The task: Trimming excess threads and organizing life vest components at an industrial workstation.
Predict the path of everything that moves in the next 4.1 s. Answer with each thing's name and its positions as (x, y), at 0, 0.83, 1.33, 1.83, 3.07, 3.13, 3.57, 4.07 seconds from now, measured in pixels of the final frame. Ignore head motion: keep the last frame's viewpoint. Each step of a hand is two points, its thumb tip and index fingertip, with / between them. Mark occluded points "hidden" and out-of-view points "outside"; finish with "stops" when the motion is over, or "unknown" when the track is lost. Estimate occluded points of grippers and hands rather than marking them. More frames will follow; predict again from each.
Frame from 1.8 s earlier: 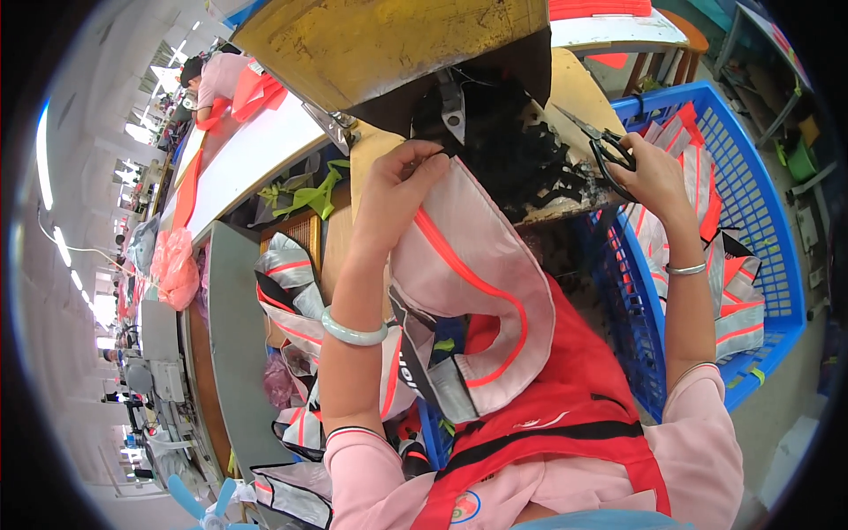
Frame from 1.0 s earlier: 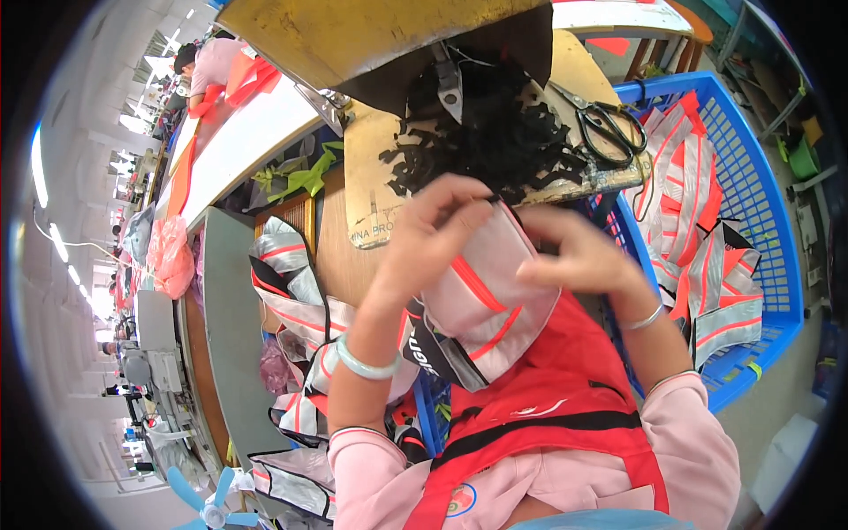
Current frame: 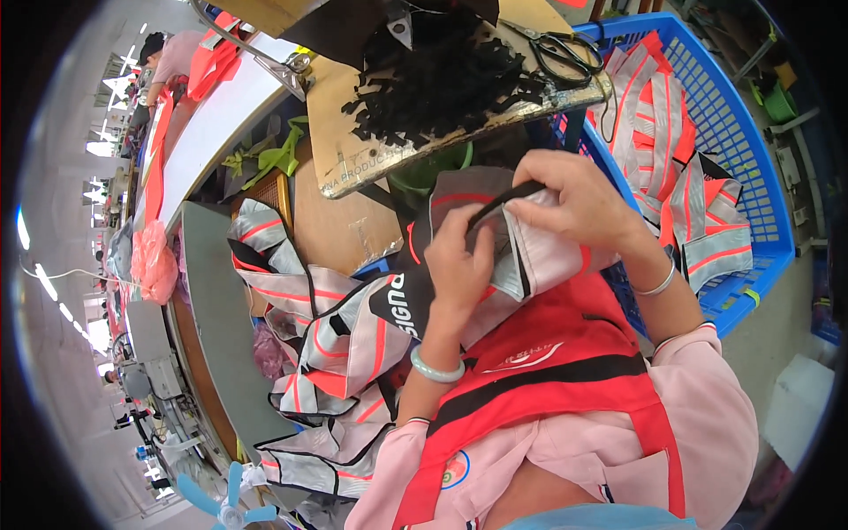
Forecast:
grey, orange and black Rossignol vest: (490, 258) (456, 187) (450, 179) (449, 181) (456, 329) (461, 322) (392, 396) (304, 408)
left hand: (489, 224)/(481, 212) (405, 100)/(405, 105) (399, 88)/(401, 91) (392, 92)/(393, 93) (382, 376)/(342, 380) (379, 370)/(350, 371) (260, 453)/(261, 450) (132, 344)/(141, 332)
right hand: (521, 208)/(528, 188) (449, 80)/(452, 76) (442, 64)/(444, 66) (473, 72)/(472, 72) (587, 274)/(581, 269) (596, 270)/(589, 266) (557, 278)/(551, 271) (533, 376)/(536, 368)

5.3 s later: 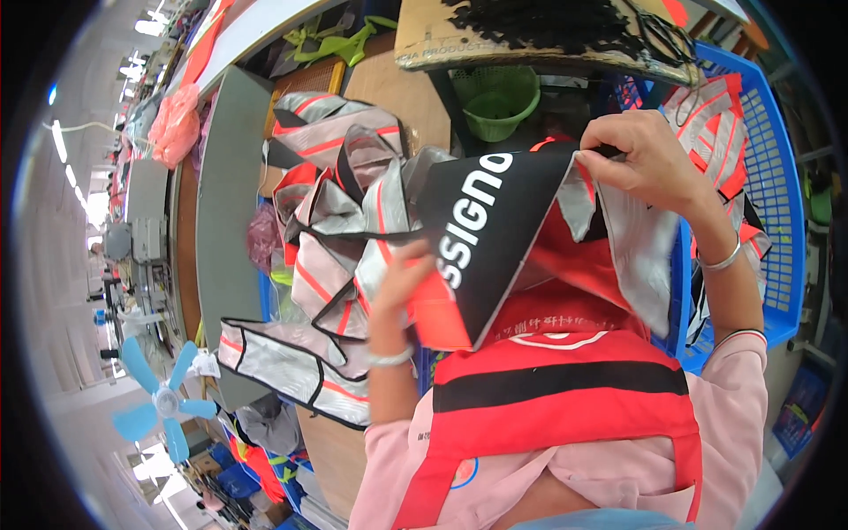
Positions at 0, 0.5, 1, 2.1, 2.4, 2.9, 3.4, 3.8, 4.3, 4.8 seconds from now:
grey, orange and black Rossignol vest: (510, 232) (482, 203) (515, 195) (548, 68) (547, 68) (545, 63) (542, 98) (538, 188) (548, 244) (593, 262)
left hand: (435, 250)/(438, 242) (421, 329)/(414, 315) (542, 178)/(558, 154) outside outside outside (515, 90)/(530, 67) (499, 228)/(484, 169) (523, 216)/(542, 187) (543, 246)/(552, 235)
right hand: (591, 158)/(599, 155) (577, 160)/(581, 159) (586, 175)/(587, 167) outside/(573, 1) outside outside (631, 163)/(613, 103) (577, 178)/(537, 153) (632, 220)/(594, 220) (677, 279)/(625, 205)

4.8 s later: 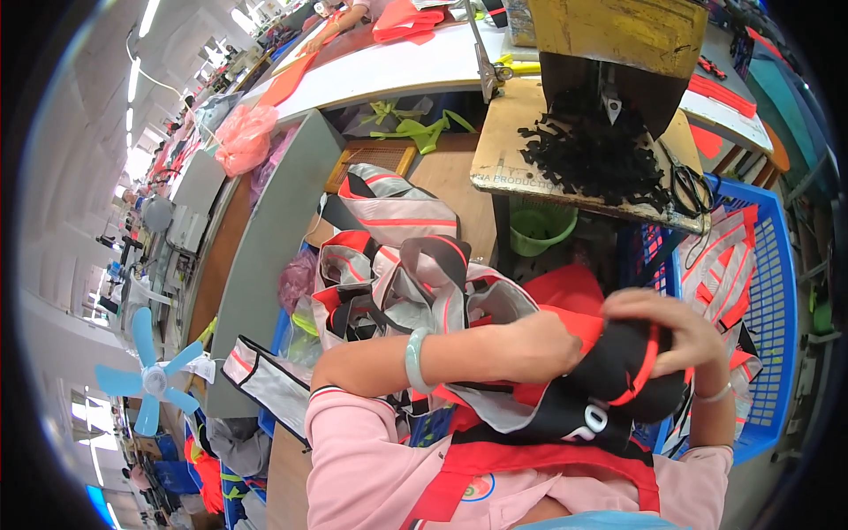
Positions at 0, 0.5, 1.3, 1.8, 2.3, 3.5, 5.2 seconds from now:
grey, orange and black Rossignol vest: (590, 378) (556, 335) (612, 323) (600, 314) (574, 320) (618, 243) (736, 315)
grey vest with orange stripes and black binding: (424, 305) (424, 305) (518, 300) (505, 279) (437, 340) (539, 204) (521, 275)
left hand: (553, 360)/(563, 353) (581, 290)/(603, 282) (585, 253)/(578, 229) (568, 215)/(592, 191) (529, 342)/(532, 308) (587, 137)/(584, 142) (573, 194)/(575, 190)
right hand: (649, 395)/(621, 339) (639, 388)/(633, 362) (645, 259)/(649, 248) (619, 231)/(621, 222) (588, 361)/(575, 349) (625, 153)/(622, 156) unknown

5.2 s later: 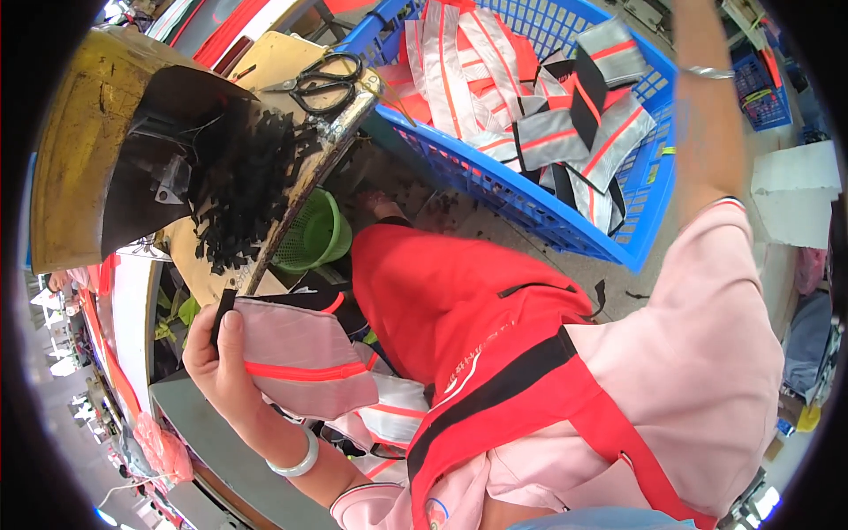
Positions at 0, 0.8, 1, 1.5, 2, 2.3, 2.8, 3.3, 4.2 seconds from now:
grey vest with orange stripes and black binding: (311, 368) (265, 330) (263, 323) (255, 316) (251, 302) (247, 302) (240, 299) (331, 355) (387, 354)
left hand: (231, 316)/(230, 305) (226, 246)/(232, 236) (226, 241)/(230, 233) (214, 230)/(220, 225) (204, 218)/(210, 211) (200, 215)/(203, 209) (190, 218)/(193, 212) (324, 218)/(315, 212) (337, 399)/(307, 402)
right hand: outside (233, 219)/(238, 213) (230, 213)/(239, 209) (219, 207)/(228, 203) (216, 194)/(223, 193) (207, 188)/(213, 189) (207, 167)/(214, 173) (336, 301)/(323, 285) (449, 256)/(441, 247)

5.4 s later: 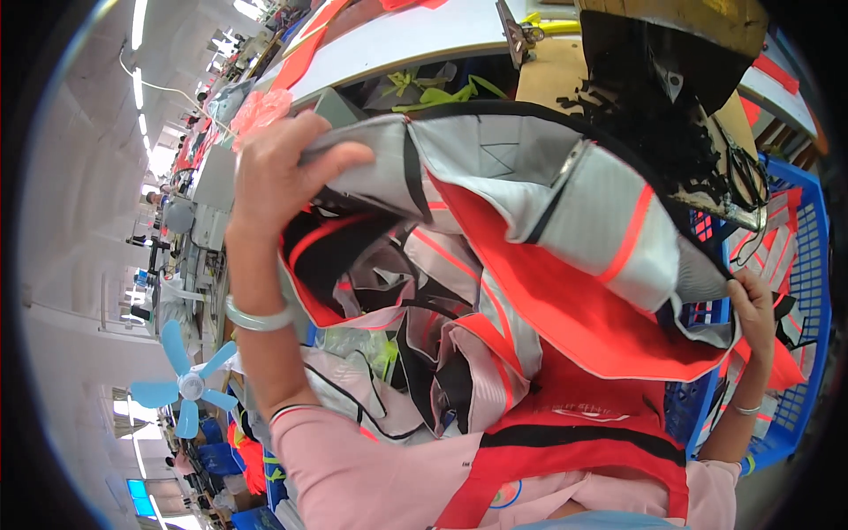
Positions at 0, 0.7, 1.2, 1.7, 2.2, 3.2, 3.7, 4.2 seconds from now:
grey vest with orange stripes and black binding: (543, 245) (610, 335) (648, 275) (644, 229) (635, 216) (648, 318) (663, 303) (657, 220)
left hand: (360, 154)/(318, 144) (634, 312)/(643, 275) (656, 203)/(665, 190) (654, 138)/(641, 137) (644, 112)/(637, 113) (690, 236)/(682, 227) (653, 252)/(641, 235) (644, 138)/(622, 128)
right hand: (730, 284)/(731, 294) (671, 304)/(681, 303) (702, 221)/(705, 210) (689, 159)/(687, 155) (685, 132)/(680, 128) (627, 269)/(627, 256) (691, 264)/(693, 247) (685, 159)/(690, 157)

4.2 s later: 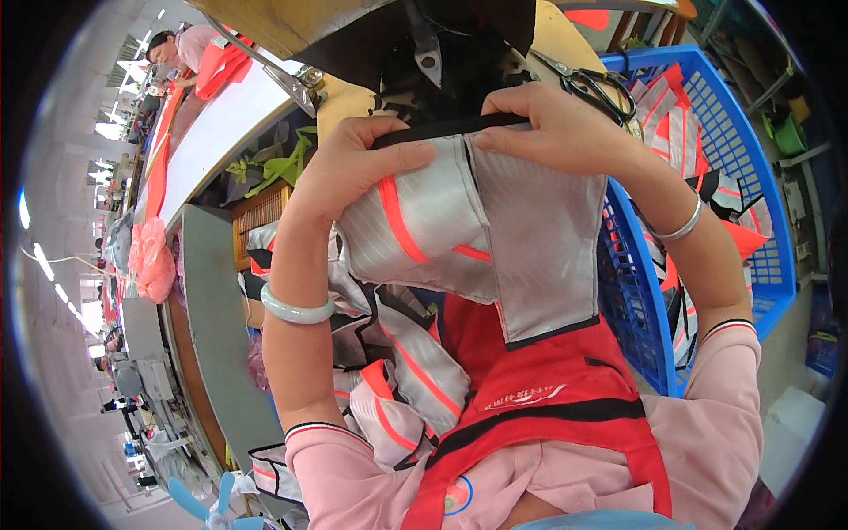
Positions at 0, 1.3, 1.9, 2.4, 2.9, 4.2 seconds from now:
grey vest with orange stripes and black binding: (484, 225) (470, 254) (483, 310) (506, 323) (481, 245) (441, 252)
left hand: (424, 149)/(410, 141) (373, 164)/(374, 167) (569, 231)/(538, 225) (476, 270)/(478, 248) (446, 161)/(434, 160) (412, 175)/(407, 168)
right hand: (485, 142)/(497, 130) (580, 215)/(579, 202) (499, 289)/(488, 270) (513, 264)/(511, 247) (497, 149)/(499, 139) (544, 283)/(522, 268)

